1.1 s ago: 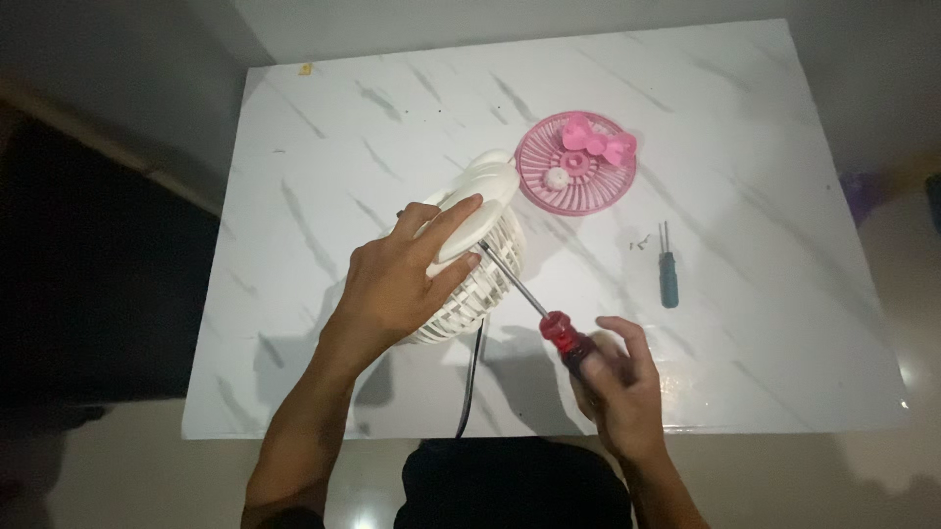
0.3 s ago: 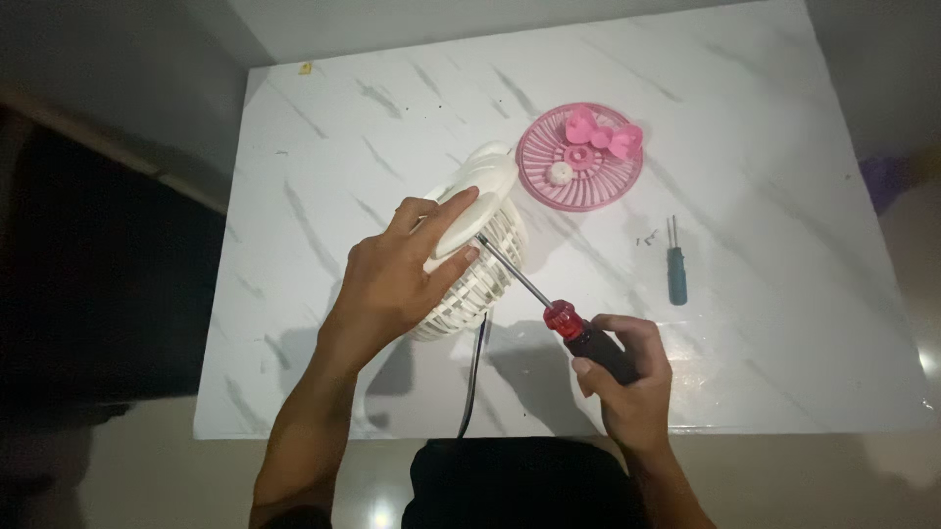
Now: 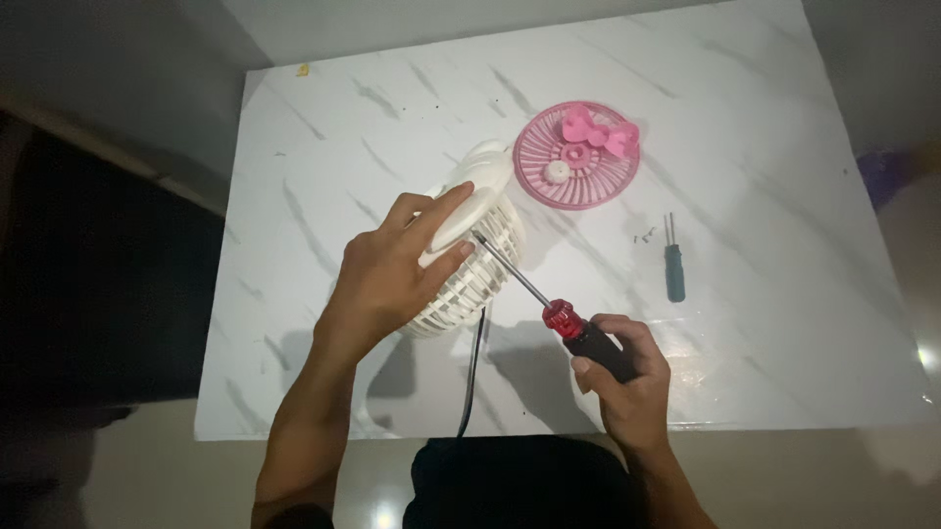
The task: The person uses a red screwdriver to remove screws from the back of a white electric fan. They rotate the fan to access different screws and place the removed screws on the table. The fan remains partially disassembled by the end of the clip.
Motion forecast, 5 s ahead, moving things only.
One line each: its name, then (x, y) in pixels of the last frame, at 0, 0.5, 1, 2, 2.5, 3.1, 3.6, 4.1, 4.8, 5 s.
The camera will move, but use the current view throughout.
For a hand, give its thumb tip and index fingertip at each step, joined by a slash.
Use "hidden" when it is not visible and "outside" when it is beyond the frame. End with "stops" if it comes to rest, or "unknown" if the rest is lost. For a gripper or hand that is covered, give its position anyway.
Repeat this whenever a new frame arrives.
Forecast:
white electric fan: (463, 240) (446, 225) (472, 237) (491, 248) (469, 253) (469, 259) (476, 256) (469, 251) (465, 236) (465, 238)
red and black screwdriver: (563, 317) (538, 346) (491, 348) (569, 393) (546, 405) (541, 385) (548, 385) (546, 359) (545, 350) (536, 362)
left hand: (468, 250)/(466, 189) (384, 236)/(376, 199) (387, 253)/(387, 231) (454, 318)/(455, 250) (479, 333)/(502, 257) (476, 306)/(499, 245) (468, 297)/(481, 232) (461, 277)/(464, 214) (458, 275)/(457, 211) (460, 279)/(464, 219)
right hand: (577, 360)/(597, 327) (554, 394)/(587, 359) (507, 401)/(535, 362) (591, 417)/(579, 384) (576, 416)/(537, 382) (536, 420)/(547, 377) (583, 378)/(533, 362) (605, 390)/(564, 345) (582, 376)/(556, 334) (559, 385)/(543, 341)

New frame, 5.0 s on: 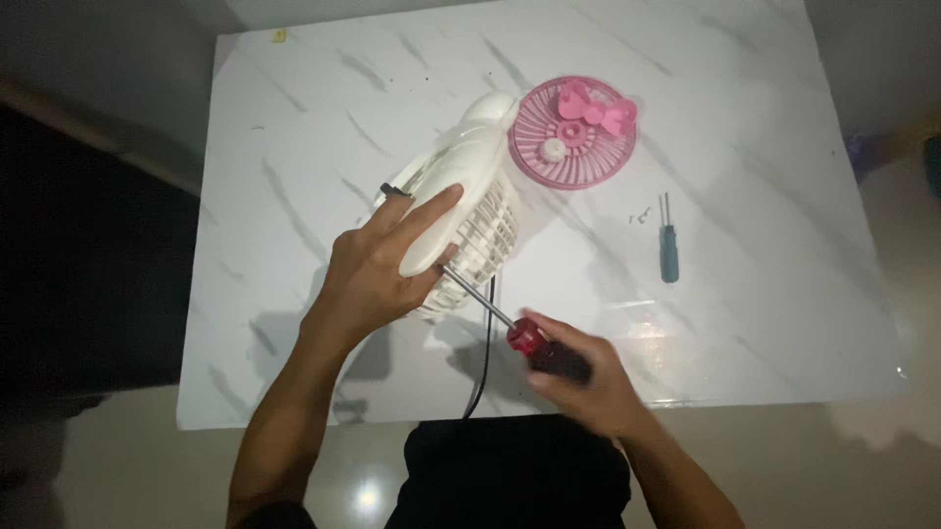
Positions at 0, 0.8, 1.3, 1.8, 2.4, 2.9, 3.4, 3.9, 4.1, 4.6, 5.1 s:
white electric fan: (457, 207) (451, 205) (450, 208) (450, 205) (448, 202) (446, 194) (446, 193) stops
red and black screwdriver: (526, 336) (532, 320) (517, 322) (526, 327) (527, 327) (529, 315) (529, 301) (531, 285) (534, 284) (531, 280) (537, 285)
left hand: (452, 251)/(457, 187) (451, 244)/(449, 177) (438, 250)/(440, 181) (449, 245)/(445, 177) (452, 245)/(446, 174) (447, 238)/(438, 171) (442, 233)/(433, 162) (446, 230)/(434, 164) (441, 230)/(435, 160) (437, 228)/(435, 151) (448, 225)/(437, 159)
right hand: (550, 359)/(534, 316) (563, 351)/(561, 305) (524, 364)/(525, 311) (527, 359)/(539, 321) (543, 357)/(574, 324) (539, 354)/(555, 324) (565, 321)/(564, 287) (580, 301)/(565, 275) (584, 288)/(560, 269) (574, 304)/(567, 263) (534, 312)/(525, 264)

